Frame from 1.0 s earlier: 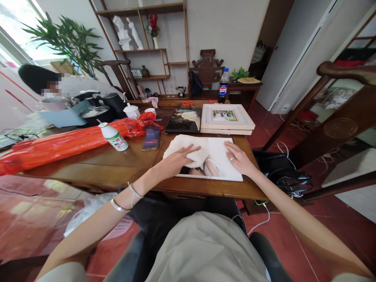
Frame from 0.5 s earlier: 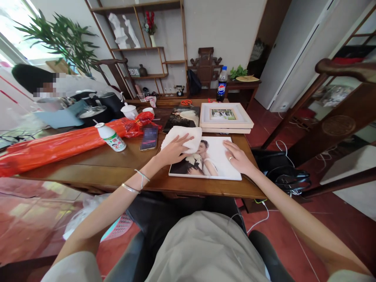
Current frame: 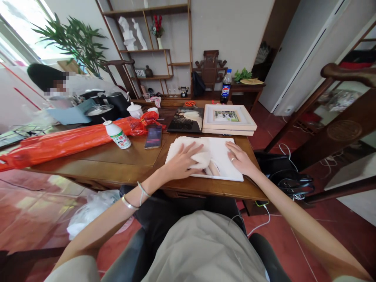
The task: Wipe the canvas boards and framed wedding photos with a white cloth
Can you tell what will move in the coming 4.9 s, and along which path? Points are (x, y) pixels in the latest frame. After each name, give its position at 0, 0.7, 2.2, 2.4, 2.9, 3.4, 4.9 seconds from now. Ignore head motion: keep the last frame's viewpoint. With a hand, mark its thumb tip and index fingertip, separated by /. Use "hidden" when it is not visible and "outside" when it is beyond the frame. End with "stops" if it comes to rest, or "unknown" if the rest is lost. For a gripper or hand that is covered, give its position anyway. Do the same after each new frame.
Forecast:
white cloth: (189, 152) (194, 159) (188, 135) (190, 141) (199, 162) (202, 151) (209, 161)
left hand: (198, 169)/(198, 165) (198, 176)/(202, 173) (192, 144)/(192, 146) (196, 152)/(196, 152) (205, 178)/(206, 175) (211, 165)/(210, 164) (226, 176)/(225, 171)

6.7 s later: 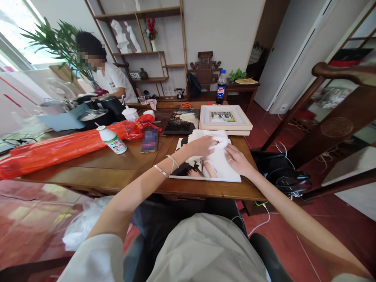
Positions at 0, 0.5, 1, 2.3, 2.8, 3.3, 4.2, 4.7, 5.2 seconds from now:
white cloth: (210, 143) (184, 141) (189, 164) (183, 167) (173, 156) (169, 151) (166, 152) (158, 148) (170, 149)
white wedding photo board with yellow stand: (204, 160) (204, 160) (204, 160) (204, 160) (206, 159) (207, 158) (206, 158) (201, 137) (229, 151)
left hand: (212, 149)/(213, 148) (180, 150)/(187, 151) (195, 180)/(197, 178) (194, 184)/(196, 184) (181, 169)/(182, 171) (169, 159)/(171, 165) (163, 156)/(164, 166) (163, 157)/(162, 158) (166, 169)/(171, 164)
right hand: (225, 154)/(218, 146) (225, 154)/(219, 145) (224, 154)/(219, 145) (233, 144)/(227, 140) (195, 184)/(195, 159) (197, 175)/(189, 162) (198, 174)/(183, 176) (227, 152)/(218, 140) (246, 154)/(251, 151)

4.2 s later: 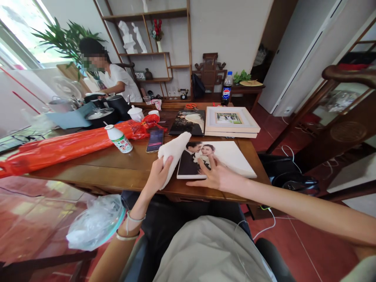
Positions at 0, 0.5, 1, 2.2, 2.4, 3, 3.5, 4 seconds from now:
white cloth: (174, 152) (166, 148) (179, 150) (191, 161) (191, 164) (189, 162) (187, 158) (185, 149)
white wedding photo board with yellow stand: (214, 160) (213, 138) (240, 153) (220, 159) (219, 162) (213, 161) stops
left hand: (171, 157)/(171, 166) (171, 157)/(170, 158) (174, 169)/(180, 165) (195, 181)/(193, 186) (192, 182)/(190, 188) (188, 181)/(189, 185) (187, 173)/(187, 177) (193, 157)/(195, 153)
right hand: (206, 175)/(191, 177) (240, 155)/(232, 142) (258, 157)/(263, 154) (246, 161)/(245, 159) (243, 166)/(245, 165) (237, 168)/(246, 168) (234, 158)/(232, 149) (226, 155)/(223, 148)

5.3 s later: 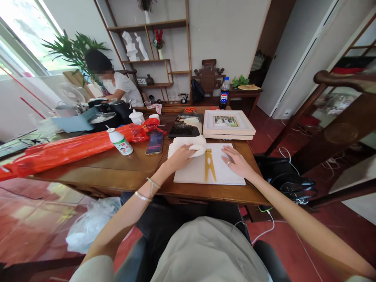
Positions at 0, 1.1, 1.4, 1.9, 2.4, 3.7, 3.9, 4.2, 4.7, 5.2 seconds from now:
white cloth: (187, 146) (188, 148) (195, 178) (198, 145) (212, 171) (217, 149) (218, 146) (199, 145) (187, 169) (185, 145)
left hand: (192, 155)/(195, 155) (191, 158)/(197, 155) (200, 192)/(207, 189) (205, 153)/(209, 150) (219, 188)/(222, 184) unknown

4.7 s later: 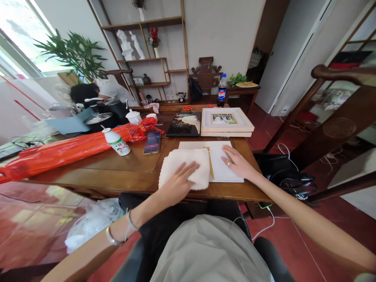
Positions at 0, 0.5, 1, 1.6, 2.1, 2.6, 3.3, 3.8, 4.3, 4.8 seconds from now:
white cloth: (185, 168) (183, 144) (185, 166) (189, 148) (190, 150) (190, 155) (189, 142) (209, 143) (206, 149) (212, 173)
left hand: (187, 182)/(190, 185) (189, 152)/(193, 149) (182, 178)/(188, 181) (184, 161)/(192, 162) (188, 163)/(192, 162) (194, 169)/(194, 166) (197, 146)/(195, 147) (219, 146)/(212, 146) (213, 160)/(211, 159) (221, 190)/(220, 186)

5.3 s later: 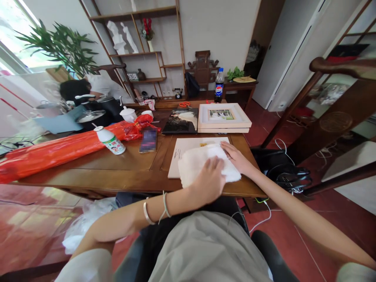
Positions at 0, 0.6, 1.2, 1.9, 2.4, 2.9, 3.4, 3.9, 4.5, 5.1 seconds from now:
white cloth: (208, 164) (202, 152) (202, 174) (190, 161) (188, 147) (180, 157) (213, 140) (194, 139) (188, 152) (184, 161)
left hand: (222, 181)/(220, 177) (210, 165)/(211, 162) (209, 192)/(208, 192) (195, 176)/(198, 175) (197, 159)/(197, 154) (185, 167)/(185, 167) (215, 145)/(218, 144) (194, 147)/(200, 146) (190, 164)/(196, 161) (185, 176)/(192, 173)

